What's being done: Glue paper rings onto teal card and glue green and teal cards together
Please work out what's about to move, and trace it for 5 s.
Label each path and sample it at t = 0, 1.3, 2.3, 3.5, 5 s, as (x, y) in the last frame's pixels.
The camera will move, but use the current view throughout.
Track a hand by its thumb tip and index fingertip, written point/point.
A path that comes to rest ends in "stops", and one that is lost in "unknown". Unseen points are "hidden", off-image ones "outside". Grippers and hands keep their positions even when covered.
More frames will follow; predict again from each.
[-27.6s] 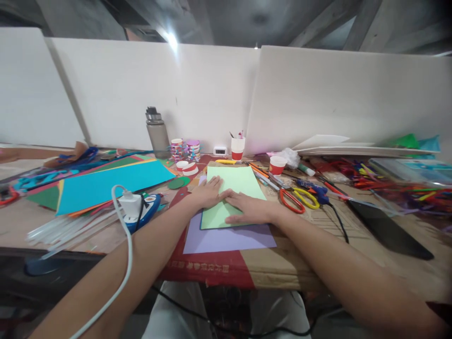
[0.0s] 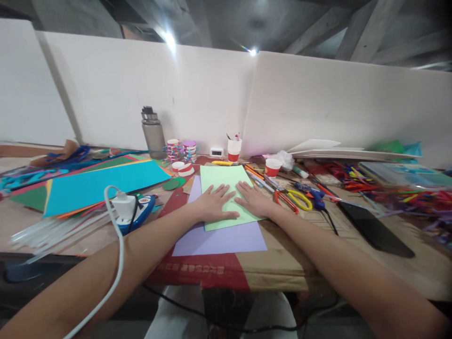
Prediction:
left hand: (238, 216)/(234, 193) (199, 157)/(226, 155) (228, 191)/(228, 185) (233, 200)/(226, 205) (226, 207)/(219, 207)
right hand: (235, 200)/(236, 186) (221, 202)/(221, 208) (222, 219)/(220, 197) (233, 208)/(235, 214) (248, 206)/(256, 208)

